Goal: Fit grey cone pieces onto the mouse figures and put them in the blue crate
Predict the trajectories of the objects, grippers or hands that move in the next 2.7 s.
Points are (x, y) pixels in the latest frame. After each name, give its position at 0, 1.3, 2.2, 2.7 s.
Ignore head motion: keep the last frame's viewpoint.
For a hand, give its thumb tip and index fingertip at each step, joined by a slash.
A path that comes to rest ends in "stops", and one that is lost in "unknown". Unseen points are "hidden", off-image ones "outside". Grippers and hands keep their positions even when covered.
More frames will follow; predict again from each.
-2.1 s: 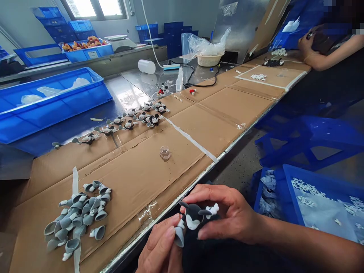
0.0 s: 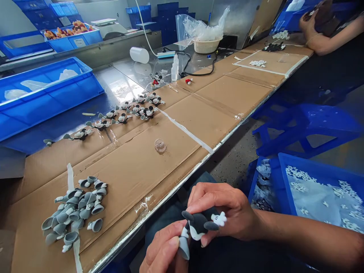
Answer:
black and white mouse figure: (201, 224) outside hidden hidden
right hand: (200, 252)/(189, 216) outside outside outside

